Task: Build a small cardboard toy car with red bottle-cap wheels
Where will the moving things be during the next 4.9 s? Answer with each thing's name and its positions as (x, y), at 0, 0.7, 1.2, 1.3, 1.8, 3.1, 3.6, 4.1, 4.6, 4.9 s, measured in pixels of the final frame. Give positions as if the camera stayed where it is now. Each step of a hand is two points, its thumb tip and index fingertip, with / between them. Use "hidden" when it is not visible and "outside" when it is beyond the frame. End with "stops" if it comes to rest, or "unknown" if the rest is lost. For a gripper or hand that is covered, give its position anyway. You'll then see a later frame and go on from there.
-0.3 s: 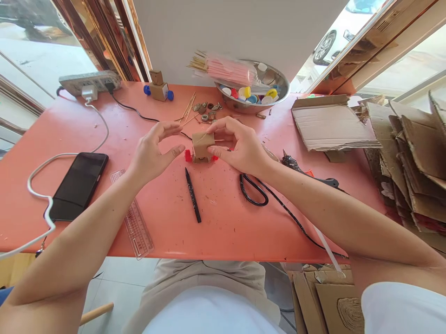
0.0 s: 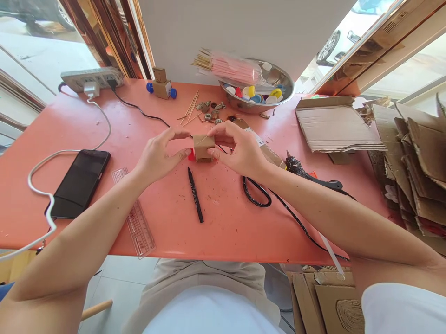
small folded cardboard car body: (203, 147) (205, 149) (204, 150) (204, 150) (205, 151) (206, 154) (207, 157) stops
left hand: (189, 150)/(188, 135) (193, 162)/(193, 138) (199, 164)/(198, 141) (199, 164)/(199, 142) (199, 166)/(199, 141) (200, 160)/(205, 146) (197, 162)/(194, 148) (195, 161)/(199, 154) stops
right hand: (205, 152)/(206, 141) (207, 154)/(207, 145) (207, 156)/(207, 148) (207, 156)/(206, 148) (209, 156)/(197, 147) (209, 157)/(197, 152) (212, 157)/(196, 154) (211, 157)/(198, 153) stops

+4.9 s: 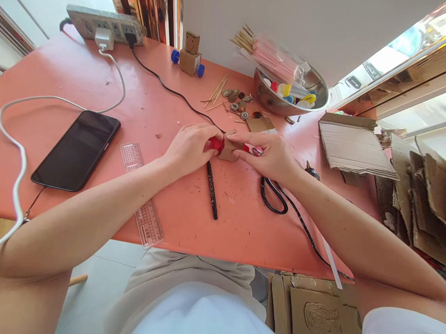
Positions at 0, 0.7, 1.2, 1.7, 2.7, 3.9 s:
left hand: (210, 148)/(220, 145) (220, 147)/(225, 138) (220, 145)/(226, 138) (222, 146)/(229, 143) (220, 147)/(226, 142) (217, 146)/(225, 136)
right hand: (231, 152)/(219, 139) (225, 151)/(231, 137) (232, 155)/(230, 156) (236, 158)/(228, 161) (233, 151)/(232, 144) (232, 153)/(222, 139)

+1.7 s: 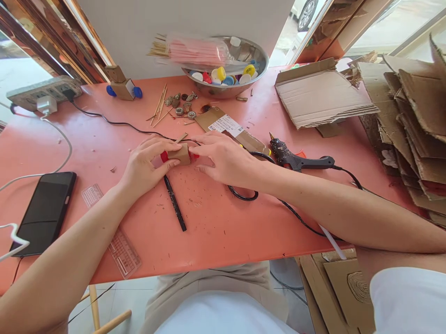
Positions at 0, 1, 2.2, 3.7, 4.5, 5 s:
cardboard chassis with red bottle-cap wheels: (179, 157) (181, 154) (190, 153) (181, 152) (168, 159) (161, 158)
small folded cardboard car body: (179, 155) (180, 152) (190, 149) (180, 149) (163, 156) (154, 158)
left hand: (176, 156)/(182, 150) (178, 157)/(182, 150) (175, 157)/(179, 145) (180, 162)/(176, 146) (170, 162)/(173, 160) (153, 168)/(156, 159)
right hand: (193, 162)/(189, 167) (186, 157)/(182, 151) (192, 158)/(179, 148) (181, 159)/(172, 149) (191, 211)/(170, 174) (232, 157)/(233, 152)

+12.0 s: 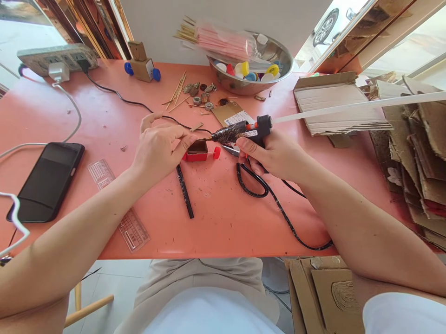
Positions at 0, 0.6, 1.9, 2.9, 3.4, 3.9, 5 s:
black hot glue gun: (248, 131) (251, 131) (255, 143) (239, 139) (229, 140) (227, 141) (220, 148)
left hand: (195, 133)/(196, 145) (193, 133)/(196, 145) (190, 134)/(192, 144) (193, 132)/(194, 142) (193, 132)/(192, 145) stops
right hand: (220, 140)/(235, 150) (221, 142)/(244, 155) (229, 151)/(252, 170) (217, 151)/(243, 167) (203, 152)/(232, 167) (204, 152)/(222, 163) (201, 154)/(217, 161)

